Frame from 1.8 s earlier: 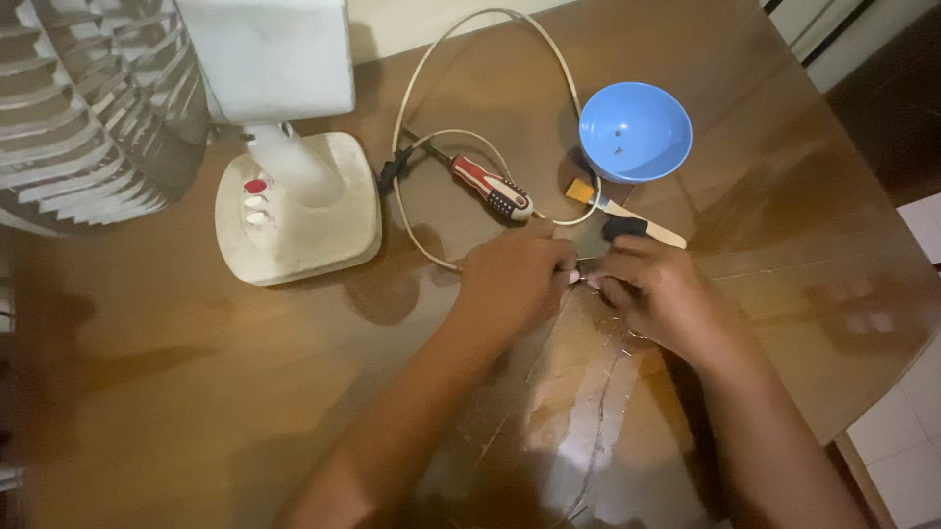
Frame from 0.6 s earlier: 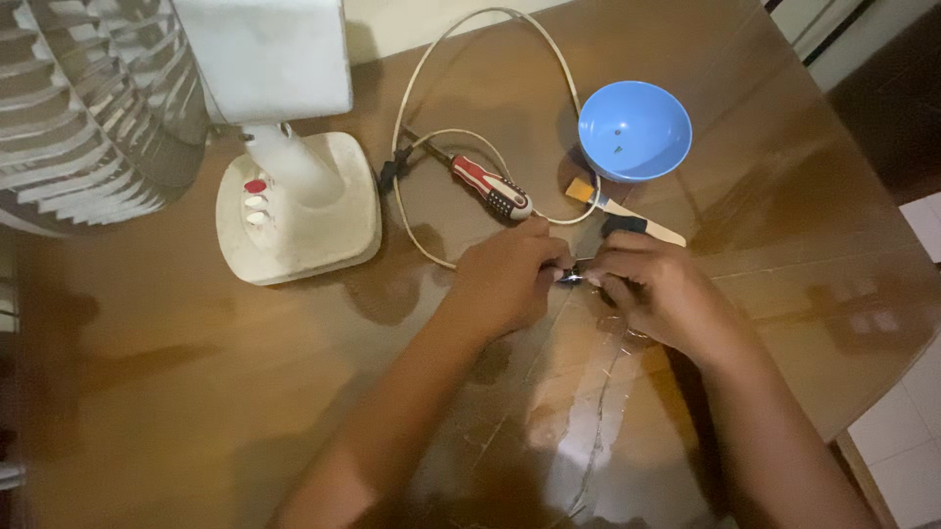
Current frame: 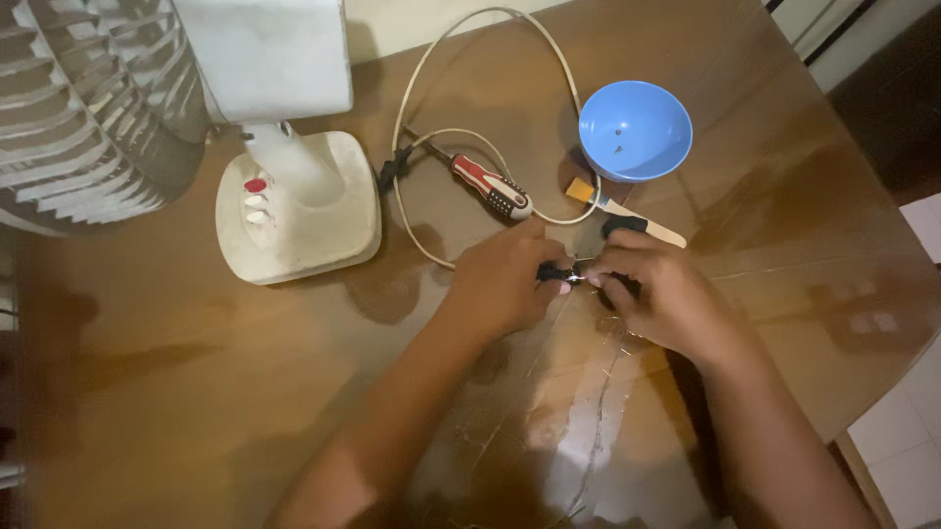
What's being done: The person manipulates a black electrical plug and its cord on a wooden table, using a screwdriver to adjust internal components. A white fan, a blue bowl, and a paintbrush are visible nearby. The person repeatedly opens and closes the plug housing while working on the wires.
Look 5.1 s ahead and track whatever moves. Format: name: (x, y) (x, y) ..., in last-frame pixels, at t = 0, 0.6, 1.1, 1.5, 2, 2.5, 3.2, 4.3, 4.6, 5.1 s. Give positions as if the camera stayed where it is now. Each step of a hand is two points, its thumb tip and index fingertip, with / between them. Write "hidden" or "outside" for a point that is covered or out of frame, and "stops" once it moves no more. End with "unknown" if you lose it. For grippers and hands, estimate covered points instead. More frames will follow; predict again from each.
left hand: (565, 292)/(561, 271) (557, 284)/(557, 271) (566, 287)/(561, 269) (573, 298)/(560, 270) (572, 298)/(561, 273) (572, 301)/(564, 273) (568, 292)/(566, 267) (564, 291)/(564, 265) (568, 298)/(558, 261) (569, 277)/(557, 251)
right hand: (601, 285)/(588, 275) (620, 273)/(603, 259) (605, 285)/(599, 273) (598, 286)/(589, 271) (601, 287)/(590, 277) (604, 292)/(592, 283) (595, 283)/(582, 268) (602, 287)/(583, 275) (599, 284)/(589, 271) (603, 270)/(596, 258)

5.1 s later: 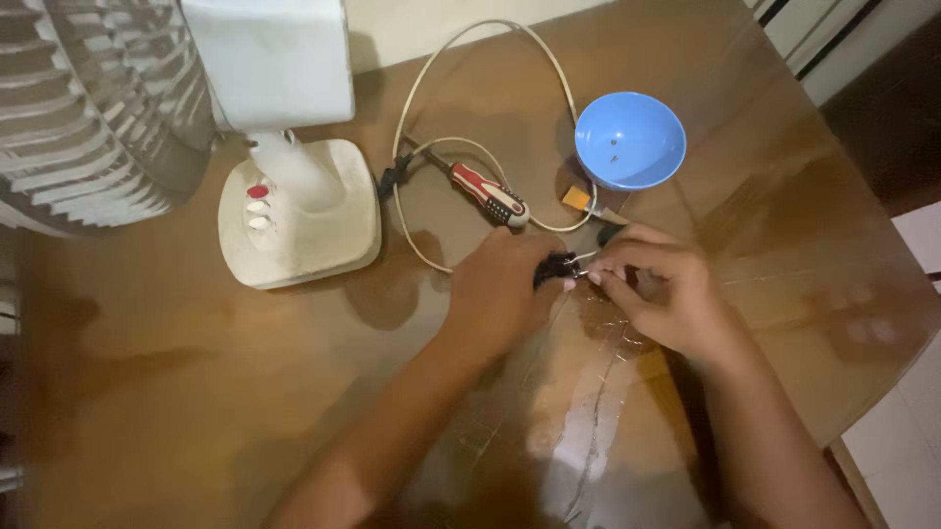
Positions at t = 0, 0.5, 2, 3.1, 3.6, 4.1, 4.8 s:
black electrical plug with metal pins: (559, 266) (552, 217) (566, 202) (557, 203) (536, 205) stops
left hand: (568, 286)/(557, 260) (579, 233)/(570, 205) (569, 224)/(566, 163) (557, 219)/(564, 196) (565, 209)/(555, 198) (563, 223)/(558, 200) (559, 218)/(561, 193)
right hand: (602, 280)/(595, 268) (605, 222)/(604, 201) (619, 188)/(619, 188) (592, 192)/(594, 192) (599, 184)/(582, 190) (602, 200)/(591, 196) (605, 216)/(602, 205)

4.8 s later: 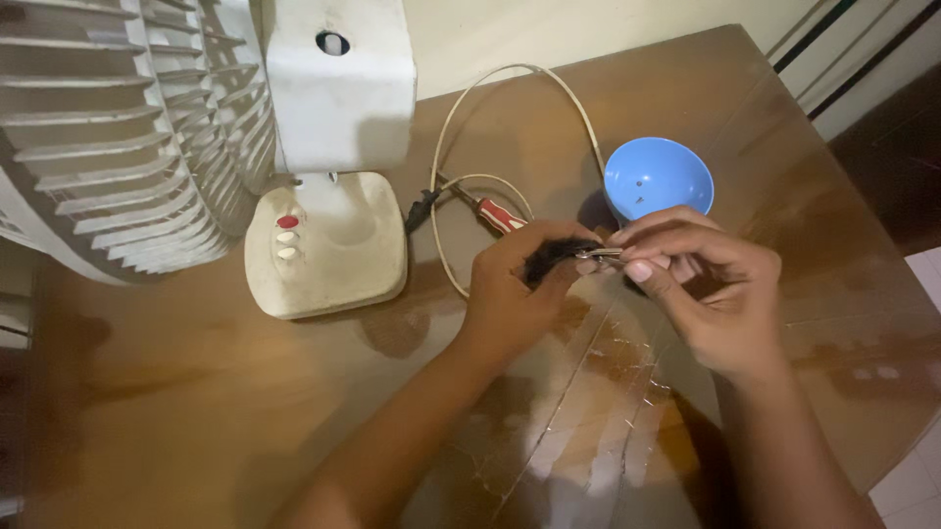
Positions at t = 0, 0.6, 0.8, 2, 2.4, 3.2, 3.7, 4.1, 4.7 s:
left hand: (586, 262)/(588, 238) (589, 262)/(590, 243) (591, 262)/(589, 239) (574, 273)/(592, 249) (576, 277)/(595, 252) (583, 260)/(572, 236) (591, 273)/(581, 225) (594, 273)/(581, 236) (583, 288)/(580, 254)
right hand: (634, 264)/(632, 254) (633, 253)/(630, 249) (633, 248)/(629, 244) (626, 287)/(663, 274) (622, 283)/(637, 280) (606, 240)/(607, 243) (610, 239)/(610, 240) (626, 236)/(612, 236) (625, 255)/(616, 246)

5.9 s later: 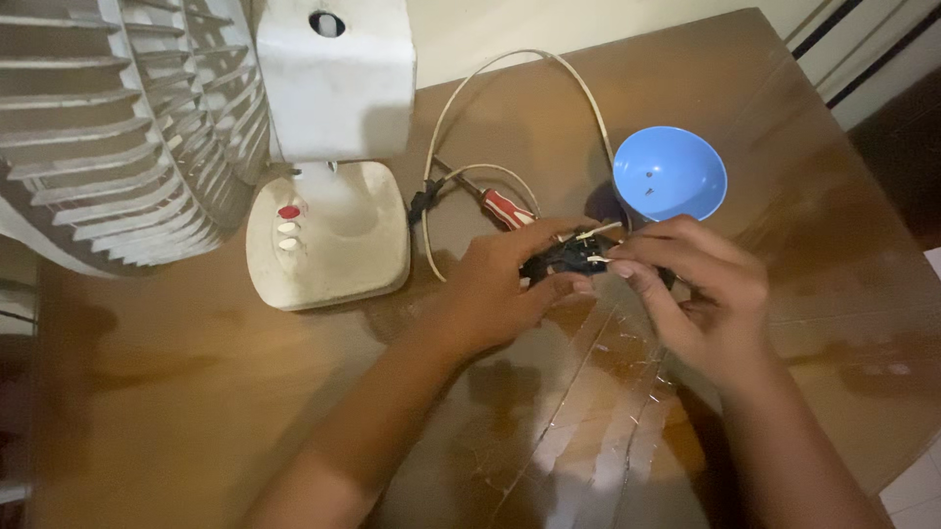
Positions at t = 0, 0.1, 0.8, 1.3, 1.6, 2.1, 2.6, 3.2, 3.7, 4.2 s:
black electrical plug with metal pins: (570, 256) (571, 257) (572, 254) (567, 250) (568, 239) (570, 239) (574, 234) (567, 231) (568, 235) (559, 236)
left hand: (591, 285)/(590, 222) (587, 288)/(570, 228) (592, 281)/(560, 243) (583, 268)/(562, 232) (565, 257)/(563, 229) (567, 253)/(562, 232) (567, 250)/(567, 230) (559, 245)/(557, 229) (562, 247)/(563, 232) (556, 251)/(554, 236)
right hand: (620, 263)/(620, 249) (625, 263)/(623, 246) (627, 261)/(627, 243) (630, 268)/(626, 245) (625, 272)/(621, 241) (626, 275)/(615, 250) (618, 261)/(609, 241) (602, 264)/(598, 236) (602, 281)/(587, 247) (598, 264)/(580, 245)

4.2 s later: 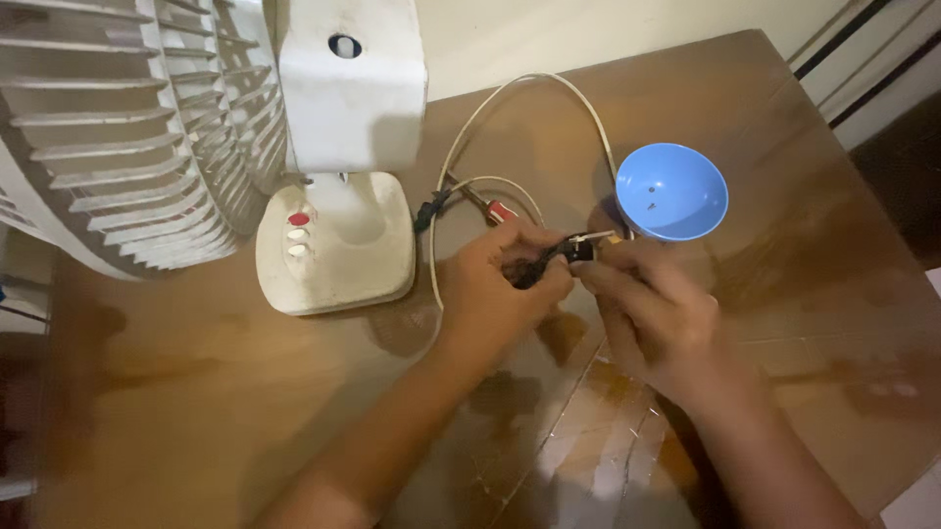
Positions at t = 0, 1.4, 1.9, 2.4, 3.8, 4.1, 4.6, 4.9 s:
left hand: (563, 268)/(561, 253) (572, 273)/(572, 240) (578, 275)/(570, 243) (577, 276)/(568, 240) (581, 270)/(574, 232) (585, 270)/(583, 230) (581, 277)/(587, 244) (578, 282)/(595, 252)
right hand: (604, 282)/(587, 263) (611, 275)/(617, 253) (620, 270)/(620, 259) (610, 270)/(610, 256) (634, 261)/(633, 254) (640, 272)/(638, 263) (648, 289)/(646, 276) (646, 287)/(643, 267)

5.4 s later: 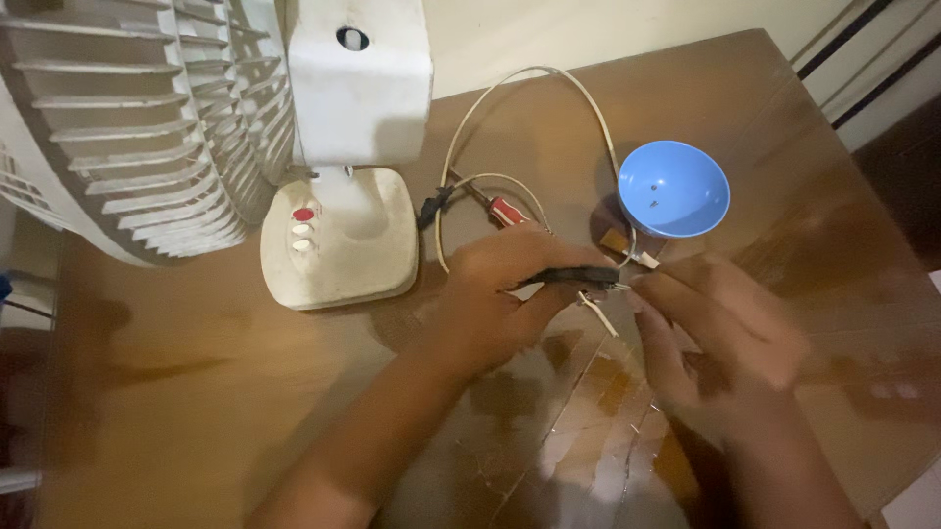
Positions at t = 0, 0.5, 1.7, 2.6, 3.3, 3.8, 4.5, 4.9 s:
black electrical plug with metal pins: (576, 276) (579, 276) (573, 259) (564, 248) (567, 254) (564, 260) (568, 274) (562, 272)
left hand: (587, 288)/(601, 260) (577, 285)/(598, 258) (586, 272)/(607, 248) (574, 254)/(589, 234) (586, 274)/(591, 254) (584, 281)/(574, 254) (588, 293)/(583, 276) (582, 291)/(581, 277)
right hand: (641, 287)/(644, 274) (646, 298)/(647, 282) (627, 274)/(632, 267) (624, 269)/(628, 266) (625, 266)/(625, 263) (637, 251)/(627, 225) (622, 278)/(607, 259) (613, 285)/(592, 263)

